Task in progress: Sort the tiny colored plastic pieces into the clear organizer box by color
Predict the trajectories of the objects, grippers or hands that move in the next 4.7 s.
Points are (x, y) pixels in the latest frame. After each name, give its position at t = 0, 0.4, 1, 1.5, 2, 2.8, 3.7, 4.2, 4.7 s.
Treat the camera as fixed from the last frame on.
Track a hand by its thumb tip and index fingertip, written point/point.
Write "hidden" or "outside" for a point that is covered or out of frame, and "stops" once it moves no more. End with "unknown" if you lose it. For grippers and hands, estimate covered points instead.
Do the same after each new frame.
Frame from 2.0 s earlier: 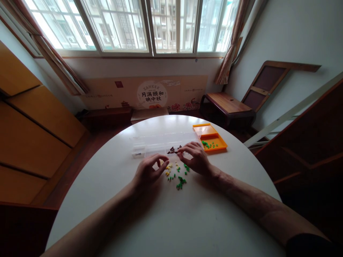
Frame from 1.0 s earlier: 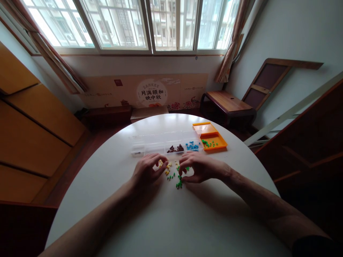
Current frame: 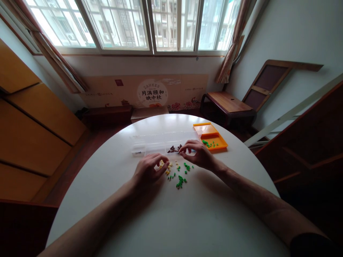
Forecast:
tiny green plastic piece: hidden hidden hidden (185, 164) (183, 166) (177, 165) (158, 152) hidden hidden
tiny green plastic piece: hidden hidden hidden hidden hidden hidden hidden (183, 167) (174, 164)
left hand: (167, 163)/(166, 164) (167, 163)/(167, 164) (170, 169)/(172, 169) (170, 169)/(171, 169) (170, 168)/(171, 168) (172, 170)/(171, 168) (157, 153)/(157, 153) (154, 153)/(155, 153) (167, 167)/(167, 163)
right hand: (180, 154)/(180, 155) (183, 148)/(181, 148) (188, 166)/(190, 166) (187, 165)/(190, 167) (186, 169)/(188, 169) (179, 167)/(180, 167) (186, 165)/(187, 164) (187, 167)/(189, 169) (176, 165)/(179, 165)

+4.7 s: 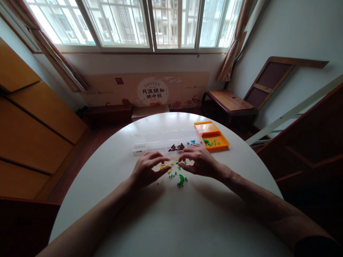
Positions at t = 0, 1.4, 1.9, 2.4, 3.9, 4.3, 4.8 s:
tiny green plastic piece: (177, 163) (155, 149) (155, 150) (154, 151) hidden hidden hidden
tiny green plastic piece: hidden (187, 164) (186, 165) (176, 164) (154, 150) hidden hidden
tiny green plastic piece: hidden hidden hidden hidden (190, 166) (188, 164) (182, 161)
left hand: (170, 166)/(169, 162) (154, 150)/(154, 150) (154, 151)/(154, 150) (172, 169)/(172, 166) (153, 152)/(153, 152) (153, 152)/(153, 152) (165, 160)/(164, 159)
right hand: (179, 164)/(181, 164) (190, 164)/(189, 162) (188, 164)/(189, 165) (178, 166)/(179, 165) (195, 166)/(194, 168) (192, 164)/(192, 166) (185, 162)/(185, 162)

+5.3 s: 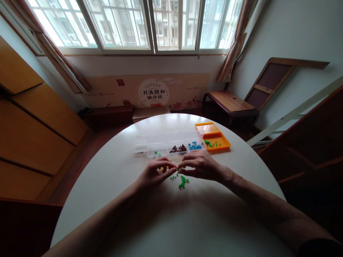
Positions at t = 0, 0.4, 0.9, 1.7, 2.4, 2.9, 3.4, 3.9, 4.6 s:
tiny green plastic piece: (177, 168) (178, 169) (164, 156) hidden hidden hidden hidden hidden hidden
tiny green plastic piece: hidden hidden hidden hidden (176, 171) (175, 169) (161, 155) hidden hidden
left hand: (176, 170)/(177, 171) (177, 171)/(178, 173) (163, 157)/(163, 158) (153, 152)/(153, 155) (173, 173)/(174, 171) (170, 172)/(174, 172) (159, 156)/(159, 157) (154, 153)/(155, 154) (162, 158)/(162, 159)
right hand: (180, 172)/(180, 170) (180, 172)/(180, 171) (194, 164)/(194, 166) (198, 167)/(198, 169) (178, 173)/(176, 172) (177, 171)/(176, 171) (190, 172)/(188, 172) (192, 170)/(193, 171) (191, 172)/(192, 173)

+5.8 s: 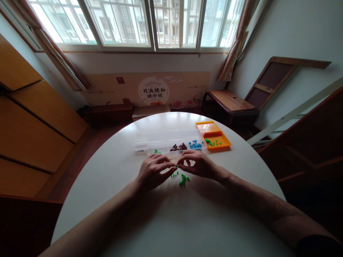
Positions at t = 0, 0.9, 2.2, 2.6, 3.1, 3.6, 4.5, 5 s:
tiny green plastic piece: (176, 166) (159, 151) hidden hidden hidden hidden hidden hidden
tiny green plastic piece: hidden (182, 167) (180, 163) (177, 164) (177, 164) (170, 160) (169, 159) (175, 163)
left hand: (176, 168)/(175, 167) (158, 151)/(157, 152) (167, 161)/(166, 161) (176, 166)/(174, 165) (174, 166)/(175, 165) (168, 159)/(168, 160) (168, 159)/(167, 157) (175, 164)/(174, 163)
right hand: (179, 167)/(179, 167) (185, 169)/(184, 168) (182, 163)/(182, 164) (178, 164)/(179, 165) (178, 166)/(178, 166) (178, 165)/(178, 162) (179, 163)/(181, 160) (177, 165)/(180, 160)

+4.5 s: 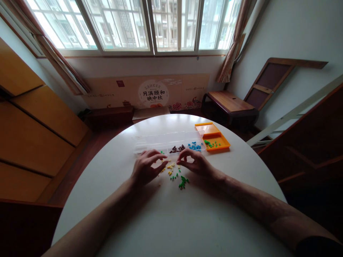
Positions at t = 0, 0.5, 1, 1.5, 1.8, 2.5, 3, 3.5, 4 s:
tiny green plastic piece: (168, 161) (174, 164) (174, 163) (163, 156) (158, 151) hidden hidden hidden hidden
tiny green plastic piece: hidden hidden hidden hidden hidden hidden (182, 177) (185, 177) (183, 169)
left hand: (167, 161)/(166, 159) (174, 165)/(173, 165) (172, 165)/(173, 165) (162, 157)/(163, 156) (157, 152)/(157, 153) (154, 152)/(155, 152) (156, 152)/(156, 154) (160, 157)/(161, 159) (164, 164)/(165, 164)
right hand: (177, 164)/(180, 161) (176, 166)/(178, 162) (176, 166)/(178, 161) (181, 165)/(179, 165) (185, 171)/(184, 171) (187, 179)/(181, 179) (185, 180)/(183, 180) (189, 177)/(186, 180) (185, 169)/(185, 172)

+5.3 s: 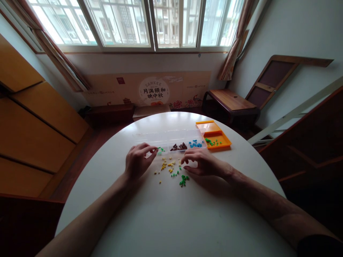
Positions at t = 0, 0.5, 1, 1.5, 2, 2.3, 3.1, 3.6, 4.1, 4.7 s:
tiny green plastic piece: (181, 168) (181, 169) (178, 165) (176, 167) (168, 160) (162, 151) hidden hidden hidden hidden
tiny green plastic piece: hidden hidden hidden hidden hidden hidden (185, 175) (178, 166) (177, 167) (159, 149)
left hand: (157, 150)/(157, 151) (156, 150)/(156, 151) (169, 164)/(169, 161) (175, 169)/(175, 167) (167, 160)/(167, 160) (160, 152)/(160, 153) (156, 150)/(157, 151) (171, 166)/(171, 162) (176, 169)/(178, 167) (157, 151)/(157, 151)
right hand: (185, 167)/(183, 166) (182, 170)/(183, 171) (179, 167)/(181, 165) (177, 170)/(178, 168) (180, 167)/(181, 167) (187, 175)/(184, 172) (187, 177)/(187, 177) (179, 167)/(179, 167) (179, 168)/(179, 167) (181, 174)/(182, 173)

